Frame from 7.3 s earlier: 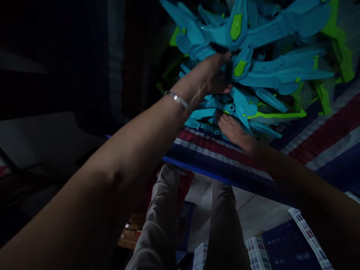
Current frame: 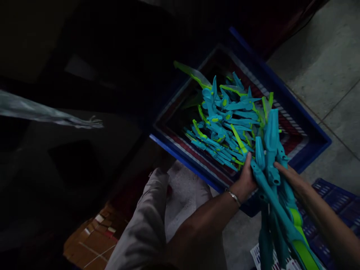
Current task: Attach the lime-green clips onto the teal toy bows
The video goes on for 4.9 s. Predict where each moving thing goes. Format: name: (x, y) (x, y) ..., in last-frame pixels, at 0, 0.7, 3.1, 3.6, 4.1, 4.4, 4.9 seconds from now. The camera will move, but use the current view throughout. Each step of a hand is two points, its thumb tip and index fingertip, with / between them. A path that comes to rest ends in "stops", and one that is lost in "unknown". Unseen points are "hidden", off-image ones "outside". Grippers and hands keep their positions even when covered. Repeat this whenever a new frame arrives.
bunch of teal toy bows: (273, 184) (231, 215) outside outside outside outside outside
left hand: (249, 152)/(272, 159) (220, 241)/(227, 208) unknown
right hand: (270, 162)/(268, 157) (232, 230)/(230, 191) outside outside outside outside outside

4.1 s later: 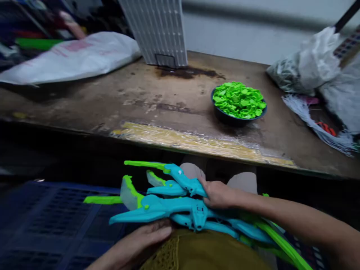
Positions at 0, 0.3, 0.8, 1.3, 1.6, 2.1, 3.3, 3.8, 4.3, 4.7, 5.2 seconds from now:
bunch of teal toy bows: (194, 212) (196, 211) (201, 206) (209, 191) stops
teal toy bow with green tips: (197, 187) (202, 191) (222, 168) (228, 132) (227, 133) (224, 136) (224, 135) stops
lime-green clip: hidden hidden hidden hidden hidden (239, 93) (224, 133) stops
left hand: (173, 229)/(185, 222) (167, 233)/(180, 220) (186, 214)/(197, 201) (199, 164)/(201, 164) (223, 138)/(224, 131) (222, 143)/(224, 130) (224, 144)/(225, 132) (223, 143)/(225, 130) (224, 140)/(225, 132) (222, 141)/(226, 133) (219, 140)/(227, 129)
right hand: (206, 200)/(199, 181) (213, 199)/(202, 182) (230, 181)/(222, 157) (235, 126)/(232, 124) (234, 97)/(234, 95) (236, 92)/(235, 89) (227, 130)/(226, 131) (224, 132)/(224, 129) (231, 139)/(226, 131) (230, 139)/(226, 130) (238, 117)/(233, 117)

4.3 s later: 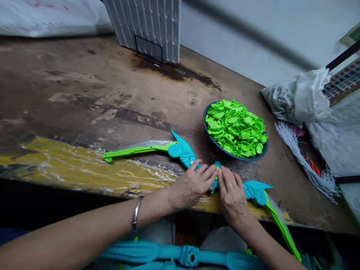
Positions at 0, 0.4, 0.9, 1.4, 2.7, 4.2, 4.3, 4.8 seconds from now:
teal toy bow with green tips: (217, 176) (217, 177) (220, 178) (213, 177) (208, 173) (211, 176) stops
left hand: (214, 182)/(217, 170) (211, 182)/(218, 171) (207, 184)/(221, 169) (196, 177)/(201, 171) (196, 162)/(202, 154) (206, 168)/(212, 160) (207, 168)/(212, 161) (206, 167)/(209, 162)
right hand: (224, 185)/(219, 170) (223, 183)/(218, 168) (240, 160)/(232, 157) (232, 145)/(229, 145) (220, 179)/(223, 182) (214, 178)/(213, 179) stops

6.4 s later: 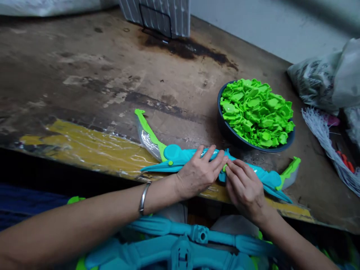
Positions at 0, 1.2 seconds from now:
teal toy bow with green tips: (224, 169) (205, 165)
lime-green clip: (224, 168) (206, 159)
left hand: (218, 169)/(225, 159) (181, 162)/(195, 154)
right hand: (228, 178)/(222, 169) outside

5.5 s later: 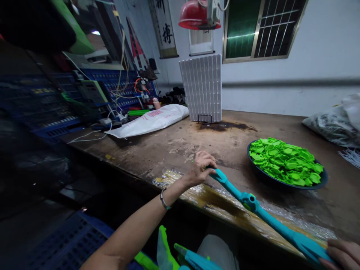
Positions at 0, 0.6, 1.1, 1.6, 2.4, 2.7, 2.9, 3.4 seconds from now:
teal toy bow with green tips: (250, 202) (242, 197) (189, 135) (188, 141) (186, 152) stops
teal toy bow with green tips: hidden hidden outside outside outside (335, 248) (312, 230) (306, 233)
left hand: (216, 169)/(215, 170) (212, 183)/(216, 176) (172, 148)/(171, 142) unknown

